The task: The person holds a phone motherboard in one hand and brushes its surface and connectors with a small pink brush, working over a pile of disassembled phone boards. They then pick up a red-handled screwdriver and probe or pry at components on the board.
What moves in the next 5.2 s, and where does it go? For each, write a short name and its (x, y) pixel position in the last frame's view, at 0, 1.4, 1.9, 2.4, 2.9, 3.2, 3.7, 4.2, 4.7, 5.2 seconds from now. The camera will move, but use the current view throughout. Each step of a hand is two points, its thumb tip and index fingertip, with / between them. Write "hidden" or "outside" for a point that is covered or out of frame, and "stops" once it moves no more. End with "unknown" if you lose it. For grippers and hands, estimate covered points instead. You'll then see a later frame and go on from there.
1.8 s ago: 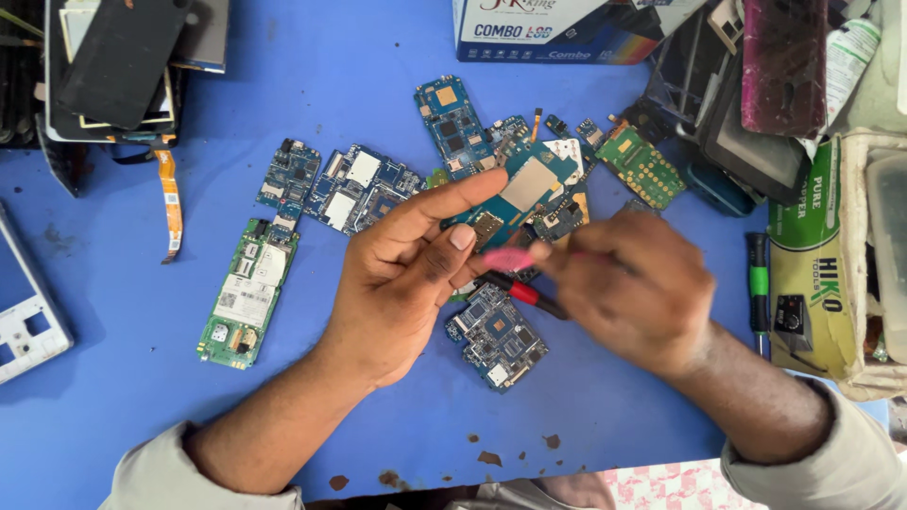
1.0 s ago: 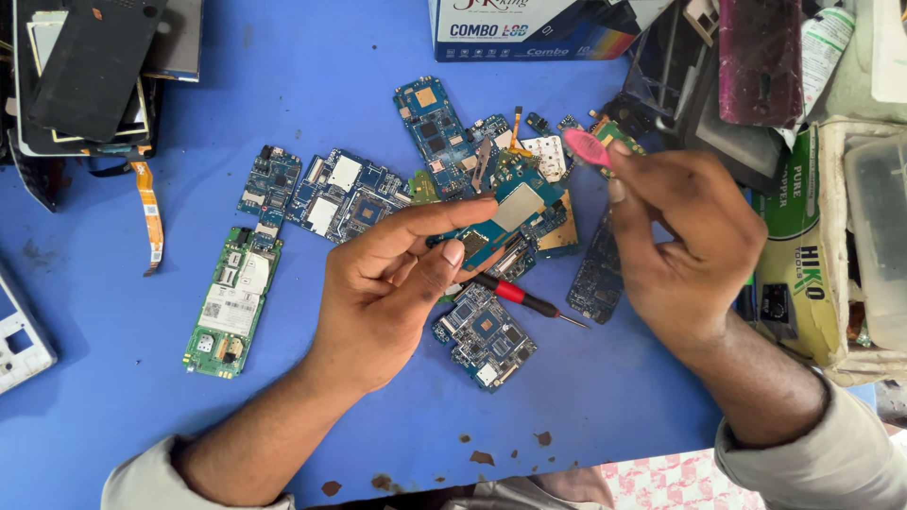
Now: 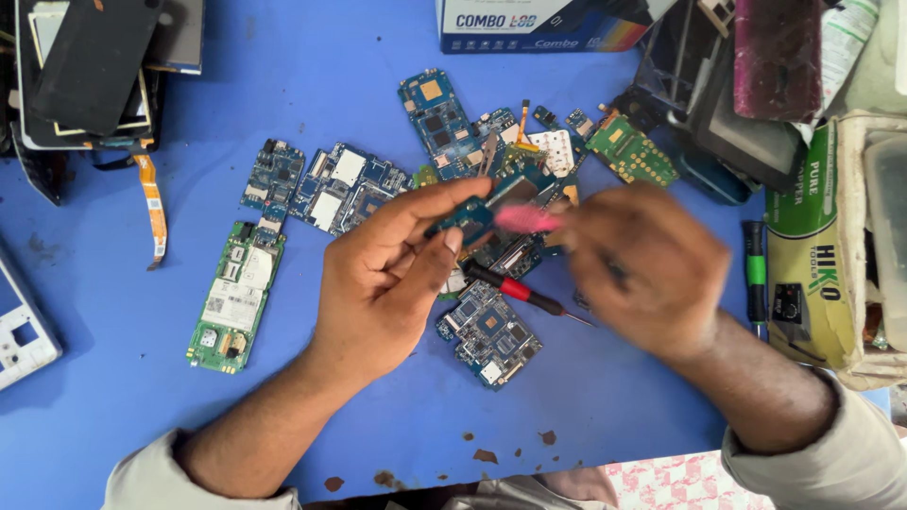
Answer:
teal motherboard with silver shield: (496, 208) (518, 272) (518, 261) (426, 175) (428, 190) (450, 198) (466, 210) (454, 192) (468, 211) (471, 215)
pink toothbrush: (558, 224) (527, 220) (543, 226) (560, 237) (551, 206) (582, 192) stops
red and black screwdriver: (522, 292) (522, 292) (522, 292) (522, 292) (522, 292) (522, 292) (529, 271) (650, 232) (638, 233) (644, 237)
left hand: (454, 239)/(470, 184) (503, 299)/(508, 249) (492, 277)/(498, 236) (399, 185)/(392, 161) (413, 192)/(401, 176) (435, 205)/(419, 192) (443, 214)/(426, 202) (442, 208)/(429, 201) (464, 232)/(442, 210) (471, 239)/(441, 215)
right hand: (569, 225)/(565, 214) (537, 274)/(553, 220) (590, 237)/(564, 210) (553, 224)/(565, 206) (558, 230)/(566, 207) (528, 282)/(539, 239) (523, 289)/(527, 248) (654, 237)/(644, 253) (637, 236)/(640, 224) (648, 242)/(688, 208)

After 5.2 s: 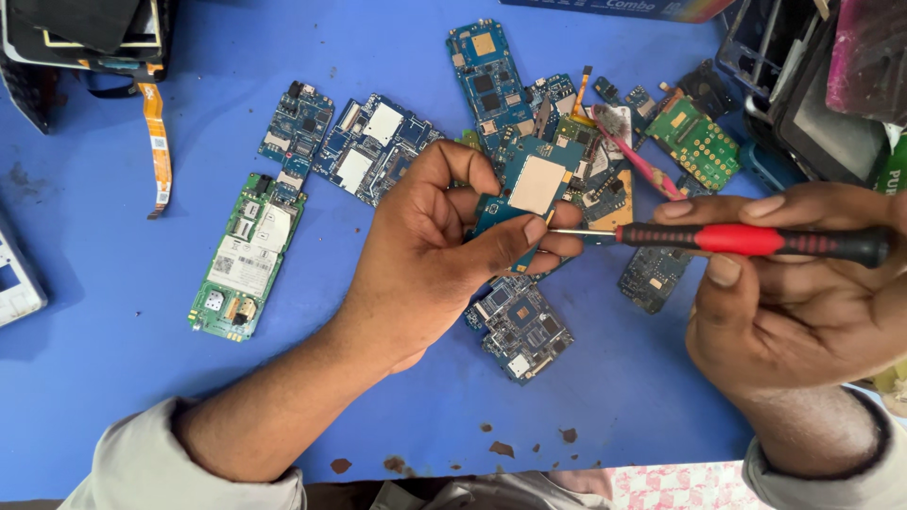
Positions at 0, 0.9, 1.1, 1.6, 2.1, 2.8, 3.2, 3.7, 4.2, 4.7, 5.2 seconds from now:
teal motherboard with silver shield: (530, 194) (520, 193) (519, 196) (535, 205) (545, 212) stops
red and black screwdriver: (726, 239) (708, 251) (709, 250) (663, 330) (688, 327) (682, 332) stops
left hand: (525, 222)/(495, 191) (535, 232)/(531, 195) (537, 234)/(530, 200) (539, 236)/(541, 208) (539, 238)/(559, 214) (536, 235)/(558, 205) stops
right hand: (727, 245)/(781, 211) (703, 262)/(850, 216) (693, 254)/(849, 185) (586, 288)/(598, 251) (598, 280)/(610, 250) (589, 286)/(604, 255) (585, 291)/(597, 263) (588, 286)/(603, 256) (583, 290)/(593, 262) (582, 284)/(591, 252) (585, 288)/(594, 252)

